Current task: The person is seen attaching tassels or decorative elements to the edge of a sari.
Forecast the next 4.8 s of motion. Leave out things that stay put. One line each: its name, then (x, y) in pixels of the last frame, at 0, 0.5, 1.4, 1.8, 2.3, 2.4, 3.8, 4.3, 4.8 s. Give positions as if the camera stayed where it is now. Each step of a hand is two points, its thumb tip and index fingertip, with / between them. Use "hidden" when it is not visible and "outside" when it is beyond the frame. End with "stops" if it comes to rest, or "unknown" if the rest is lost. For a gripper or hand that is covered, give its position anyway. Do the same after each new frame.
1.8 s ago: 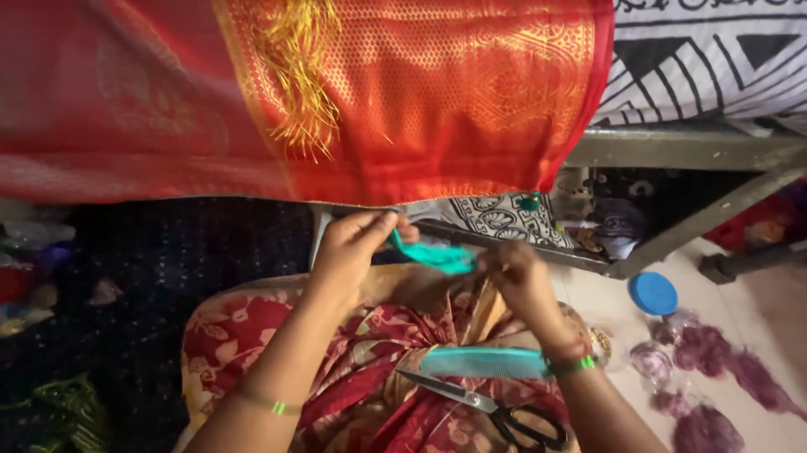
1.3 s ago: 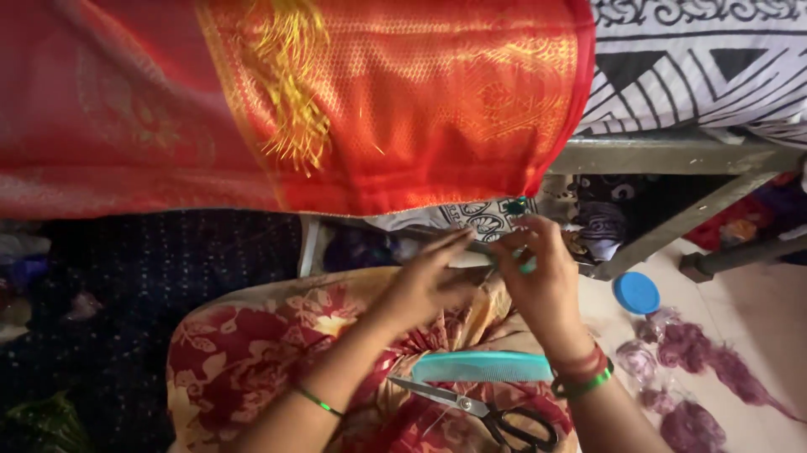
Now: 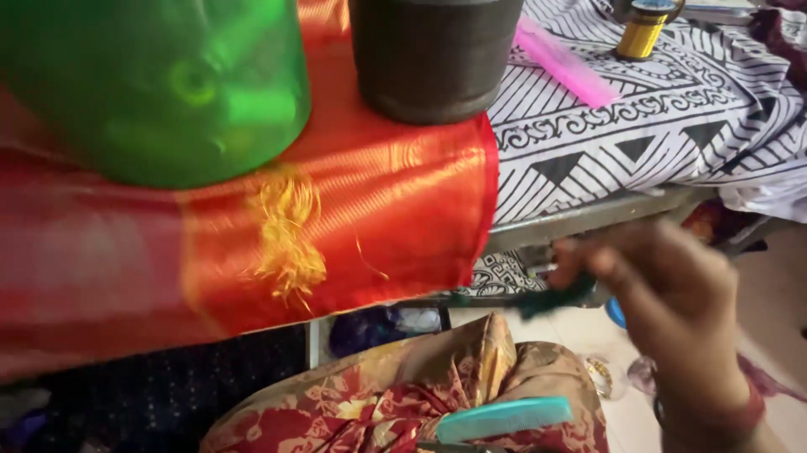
green silk thread bundle: (555, 299) (547, 345) (533, 433) (535, 360) (459, 370) (451, 363) (457, 359) (445, 386) (471, 360)
red and gold sari: (309, 239) (309, 239) (309, 239) (309, 239) (317, 266) (318, 268) (296, 283) (280, 293) (288, 276)
right hand: (596, 250)/(594, 249) outside (530, 408)/(527, 397) (623, 295)/(615, 293) (484, 328)/(479, 323) (478, 331)/(474, 331) (476, 337)/(470, 329) (474, 358)/(466, 351) (490, 322)/(493, 312)

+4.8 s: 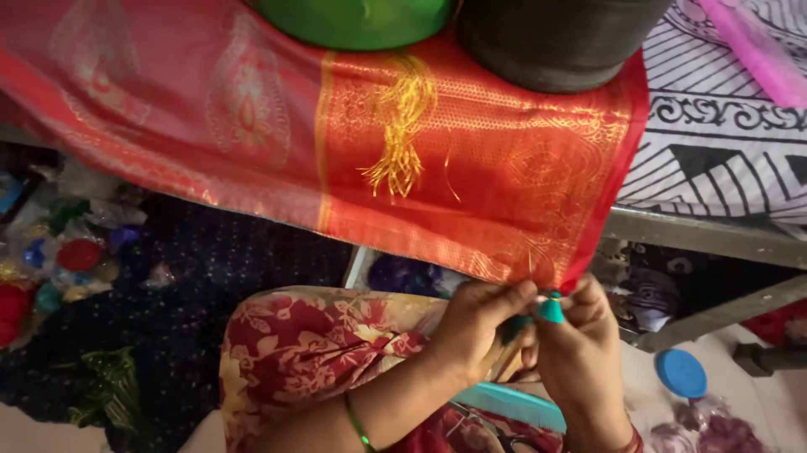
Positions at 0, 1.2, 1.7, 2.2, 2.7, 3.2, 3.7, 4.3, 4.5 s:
green silk thread bundle: (513, 328) (503, 311) (508, 319) (504, 298) (544, 275) (628, 280) (494, 299) (508, 316) (518, 317)
red and gold sari: (403, 157) (378, 165) (384, 170) (370, 166) (380, 169) (380, 167) (377, 158) (405, 174) (402, 162)
left hand: (522, 283)/(537, 303) (499, 285)/(517, 289) (503, 290)/(520, 279) (496, 266)/(519, 269) (491, 276)/(504, 278) (499, 302)/(497, 291) (491, 295)/(504, 307) (355, 293)/(357, 278) (388, 290)/(387, 264)
right hand: (546, 301)/(553, 292) (551, 287)/(562, 290) (573, 267)/(575, 270) (573, 260)/(577, 263) (797, 203)/(788, 220) outside (485, 413)/(474, 382) (528, 289)/(512, 294) (532, 288)/(514, 300)

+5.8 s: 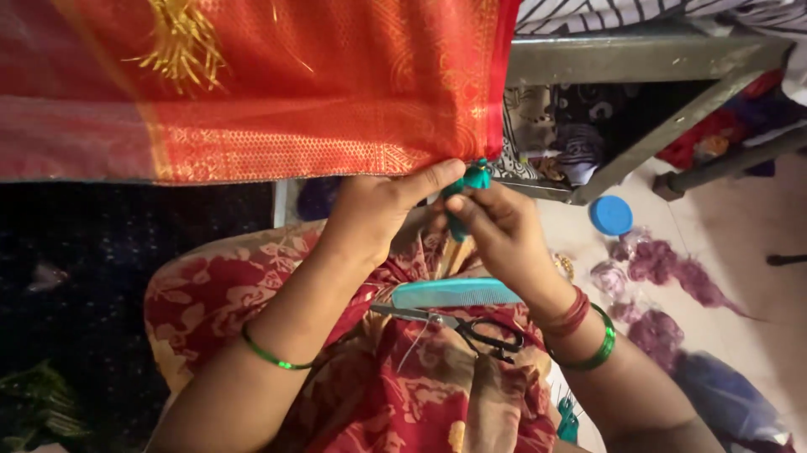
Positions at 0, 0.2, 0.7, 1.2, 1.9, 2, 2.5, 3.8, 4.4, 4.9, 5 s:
green silk thread bundle: (456, 211) (450, 211) (432, 202) (428, 175) (427, 176) (425, 179) (435, 171) (438, 210) (449, 188) (435, 236) (440, 238)
turquoise comb: (456, 293) (456, 293) (482, 275) (534, 178) (537, 182) (527, 183) (443, 295) (444, 241) stops
red and gold sari: (258, 88) (270, 78) (254, 30) (233, 27) (244, 27) (243, 27) (237, 35) (257, 48) (246, 51) (230, 61) (236, 52)
left hand: (449, 170)/(450, 166) (442, 169)/(439, 156) (441, 154)/(440, 168) (440, 155)/(448, 170) (438, 152)/(445, 170) (435, 155)/(441, 172) (438, 181)/(448, 191) (437, 178)/(439, 175) (450, 197)/(432, 184) (445, 181)/(446, 189) (444, 179)/(448, 184)
right hand: (454, 204)/(443, 204) (465, 222)/(461, 205) (498, 296)/(486, 256) (543, 208)/(508, 189) (509, 235)/(505, 198) (517, 221)/(501, 196) (453, 290)/(454, 245) (454, 175)/(447, 164) (456, 158)/(438, 168) (454, 187)/(439, 204) (449, 192)/(435, 209)

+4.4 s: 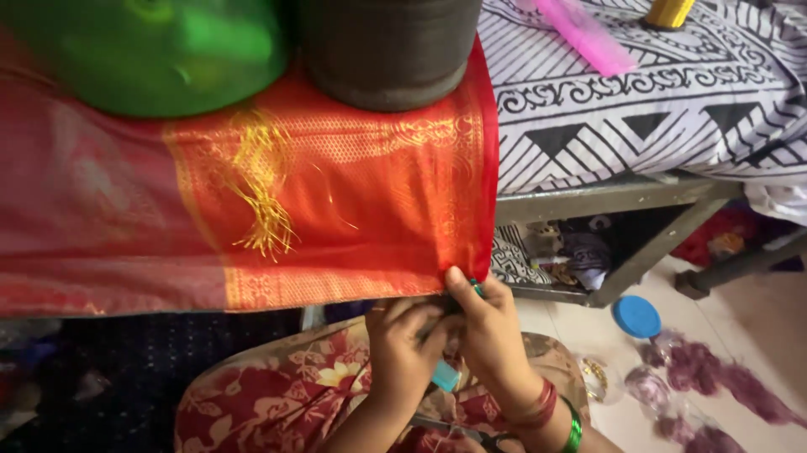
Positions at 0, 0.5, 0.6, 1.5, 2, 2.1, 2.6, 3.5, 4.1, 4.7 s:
green silk thread bundle: (449, 303) (439, 347) (444, 349) (432, 304) (440, 310) (453, 311) (437, 309) (430, 316) (425, 321) (431, 347)
turquoise comb: (444, 375) (444, 375) (444, 375) (447, 390) (471, 429) stops
left hand: (449, 313)/(434, 301) (444, 299)/(447, 304) (444, 297)/(448, 300) (431, 284)/(437, 275) (437, 287)/(445, 273) (438, 292)/(445, 280) (426, 298)/(431, 287) (433, 303)/(440, 297) (415, 290)/(424, 297) (440, 288)/(444, 297)
right hand: (454, 277)/(440, 285) (454, 302)/(442, 318) (450, 306)/(439, 321) (499, 411)/(482, 387) (466, 328)/(457, 291) (464, 317)/(448, 298) (439, 336)/(448, 327) (435, 276)/(425, 280) (441, 295)/(428, 305) (449, 302)/(437, 322)

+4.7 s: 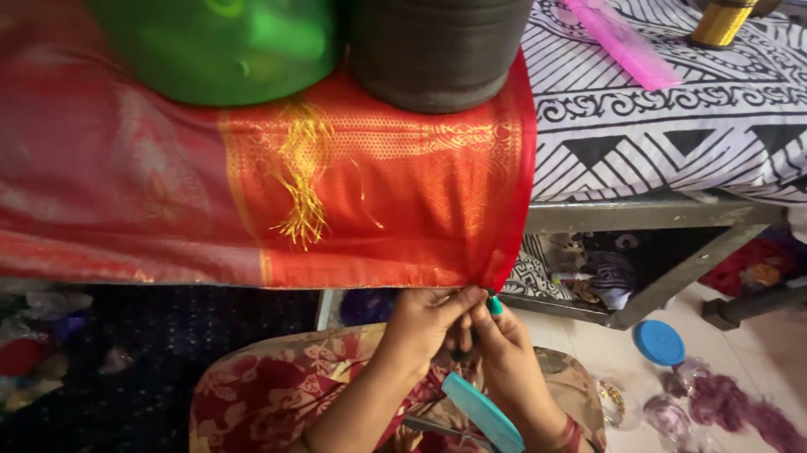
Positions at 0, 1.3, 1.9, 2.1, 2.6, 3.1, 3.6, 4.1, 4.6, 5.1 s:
green silk thread bundle: (462, 352) hidden (462, 330) (462, 332) (462, 335) (456, 334) (452, 320) (466, 352) (458, 334) (451, 316)
red and gold sari: (328, 195) (339, 186) (332, 187) (333, 189) (335, 187) (338, 186) (329, 185) (331, 199) (320, 195) (348, 191)
left hand: (477, 293)/(480, 303) (466, 304)/(472, 306) (464, 301)/(472, 304) (464, 306)/(477, 311) (461, 302)/(470, 304) (458, 300)/(467, 304) (449, 293)/(458, 299) (469, 321)/(474, 321) (453, 306)/(456, 298) (475, 306)/(474, 296)
right hand: (482, 309)/(468, 327) (512, 369)/(507, 367) (567, 365)/(557, 343) (461, 388)/(441, 329) (496, 396)/(490, 340) (529, 380)/(520, 359) (551, 388)/(543, 362) (504, 308)/(491, 300) (444, 305)/(427, 298) (470, 296)/(460, 285)

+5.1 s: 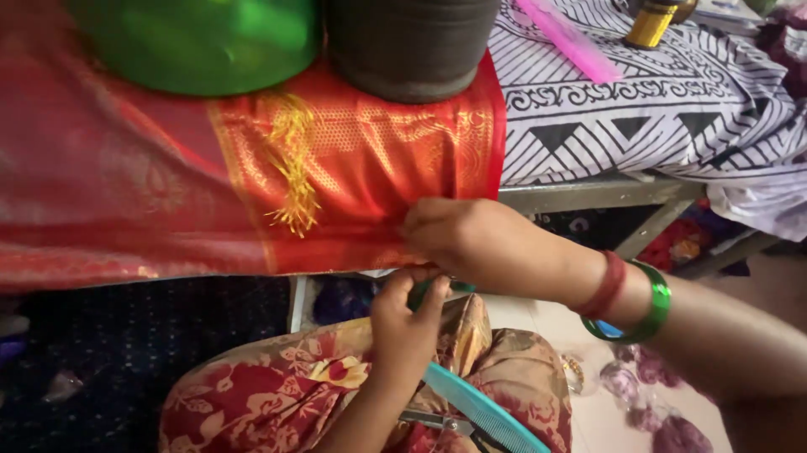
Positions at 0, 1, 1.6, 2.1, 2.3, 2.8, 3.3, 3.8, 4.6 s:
green silk thread bundle: (419, 294) (441, 318) (422, 293) (447, 312) (444, 318) (437, 281) (406, 305) (448, 307) (434, 287)
red and gold sari: (309, 185) (292, 187) (290, 191) (288, 187) (292, 187) (281, 188) (281, 194) (301, 193) (296, 194)
left hand: (440, 282)/(438, 274) (441, 282)/(438, 282) (444, 281)/(438, 278) (445, 284)/(449, 280) (448, 281)/(452, 280) (437, 287)/(433, 282) (435, 292)/(423, 284) (460, 282)/(457, 275) (452, 284)/(445, 283)
right hand: (436, 267)/(426, 257) (483, 283)/(456, 272) (451, 268)/(429, 253) (500, 274)/(495, 262) (473, 299)/(462, 262) (490, 298)/(475, 283) (452, 287)/(423, 273) (468, 276)/(452, 258) (480, 283)/(476, 277)

